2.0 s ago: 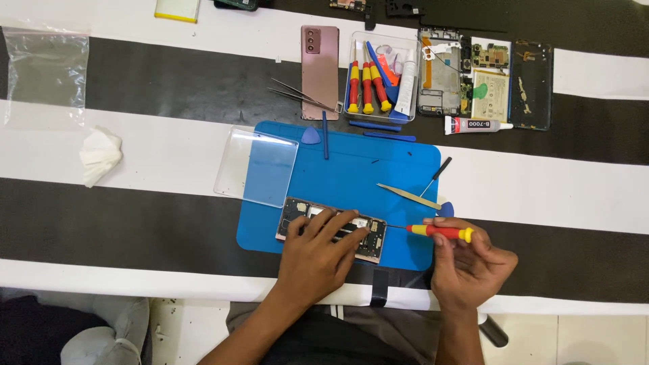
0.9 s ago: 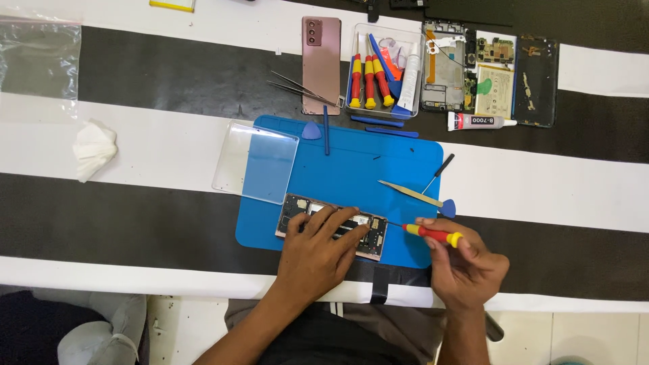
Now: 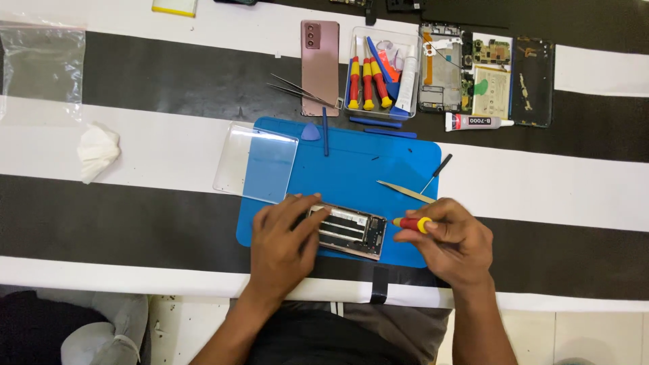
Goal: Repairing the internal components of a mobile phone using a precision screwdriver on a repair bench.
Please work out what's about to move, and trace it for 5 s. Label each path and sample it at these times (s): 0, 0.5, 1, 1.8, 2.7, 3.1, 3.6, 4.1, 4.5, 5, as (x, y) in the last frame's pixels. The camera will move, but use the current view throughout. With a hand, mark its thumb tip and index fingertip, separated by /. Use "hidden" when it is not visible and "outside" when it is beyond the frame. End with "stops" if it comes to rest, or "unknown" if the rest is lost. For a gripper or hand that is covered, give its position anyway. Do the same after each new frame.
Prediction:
red and yellow precision screwdriver: (409, 223) (412, 218) (409, 219) (409, 223) (408, 240) (403, 219) (405, 216) (407, 218) (404, 218) (408, 221)
left hand: (315, 224)/(330, 211) (251, 212)/(260, 200) (254, 208)/(266, 204) (342, 245)/(329, 197) (342, 248)/(336, 206) (340, 250)/(338, 208) (340, 250)/(339, 208) (339, 251)/(331, 193) (339, 252)/(333, 198) (342, 251)/(331, 202)
right hand: (399, 234)/(416, 227) (406, 229)/(431, 217) (408, 225)/(411, 225) (419, 234)/(429, 219) (422, 240)/(417, 241) (401, 216)/(409, 227) (400, 229)/(421, 218) (410, 216)/(419, 219) (405, 215)/(417, 218) (412, 220)/(434, 231)

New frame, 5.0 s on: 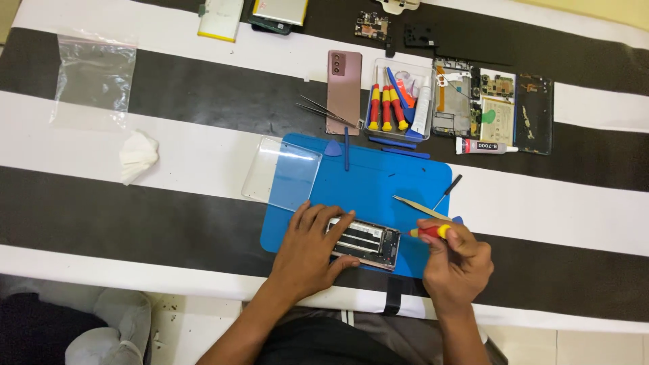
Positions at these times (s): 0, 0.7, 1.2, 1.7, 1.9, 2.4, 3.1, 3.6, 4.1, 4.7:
red and yellow precision screwdriver: (426, 232) (438, 230) (328, 140) (338, 138) (334, 138) (356, 138) (344, 141) (414, 190) (453, 236) (454, 249)
left hand: (361, 259)/(352, 213) (359, 259)/(352, 216) (356, 260)/(353, 218) (360, 260)/(351, 216) (360, 259)/(352, 217) (360, 258)/(352, 217) (356, 254)/(353, 219) (339, 228)/(343, 219) (380, 243)/(384, 240) (382, 245)/(386, 244)
right hand: (429, 232)/(451, 241) (434, 231)/(459, 245) (323, 139)/(342, 133) (337, 142)/(355, 137) (335, 142)/(353, 139) (358, 137)/(383, 133) (344, 144)/(363, 135) (420, 190)/(462, 190) (470, 238)/(520, 243) (465, 252)/(527, 257)

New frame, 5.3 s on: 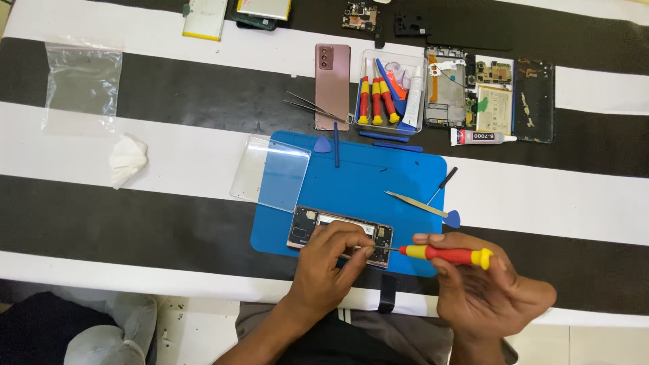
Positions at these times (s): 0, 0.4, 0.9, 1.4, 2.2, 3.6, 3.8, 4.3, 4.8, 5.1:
red and yellow precision screwdriver: (433, 253) (446, 253) (428, 258) (423, 260) stops
left hand: (368, 247)/(368, 245) (373, 251)/(371, 230) (354, 257)/(366, 249) (354, 258)/(366, 250) (354, 257)/(366, 248) (352, 257)/(366, 251) (355, 261)/(370, 253) (359, 262)/(374, 252) stops
right hand: (437, 251)/(453, 244) (451, 254)/(512, 268) (431, 265)/(470, 260) (425, 266)/(464, 266) (423, 268)/(461, 269) (425, 264)/(461, 269) (423, 265)/(461, 269) (427, 264)/(463, 268) (426, 265)/(463, 274) (428, 266)/(464, 274)

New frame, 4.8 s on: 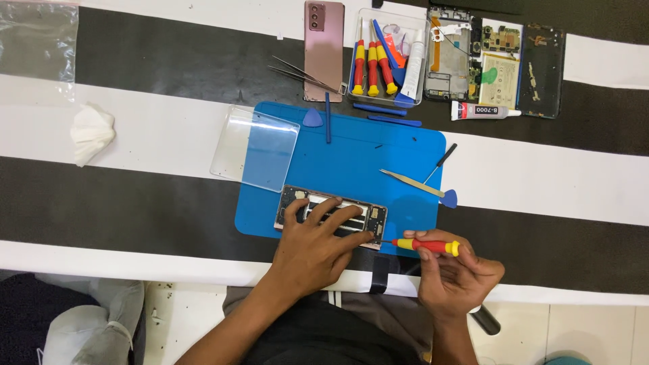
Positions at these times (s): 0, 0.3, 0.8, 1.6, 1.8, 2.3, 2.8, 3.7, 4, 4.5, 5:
red and yellow precision screwdriver: (420, 244) (422, 246) (420, 243) (421, 237) (420, 236) (420, 236) (427, 238) (433, 251) (431, 250) (430, 250) (423, 251)
left hand: (351, 242)/(370, 232) (350, 241)/(368, 229) (350, 241)/(367, 230) (350, 240)/(367, 229) (350, 242)/(367, 228) (349, 241)/(366, 228) (365, 246)/(364, 229) (367, 242)/(366, 245) (371, 244)/(369, 245) (368, 243)/(369, 247) (363, 235)/(366, 241)
right hand: (422, 247)/(461, 257) (424, 248)/(463, 257) (423, 246)/(462, 253) (426, 240)/(464, 242) (427, 240)/(464, 240) (428, 239)/(462, 237) (444, 242)/(479, 239) (452, 254)/(493, 252) (450, 253)/(489, 253) (445, 256)/(485, 256) (426, 258)/(478, 269)

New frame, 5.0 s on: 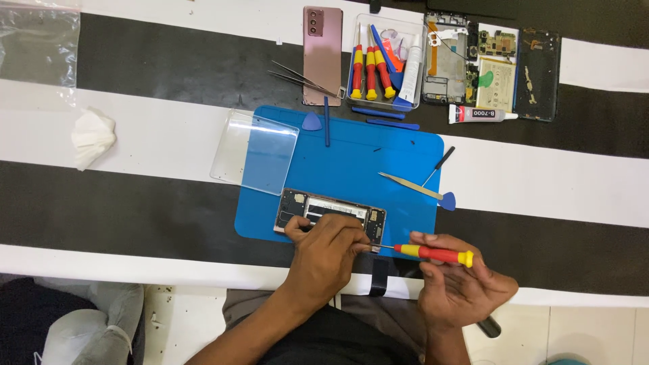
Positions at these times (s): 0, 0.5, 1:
left hand: (361, 236)/(364, 241) (346, 227)/(354, 220) (345, 225)/(354, 221)
right hand: (424, 258)/(475, 269) (421, 254)/(463, 264) (413, 255)/(458, 256)

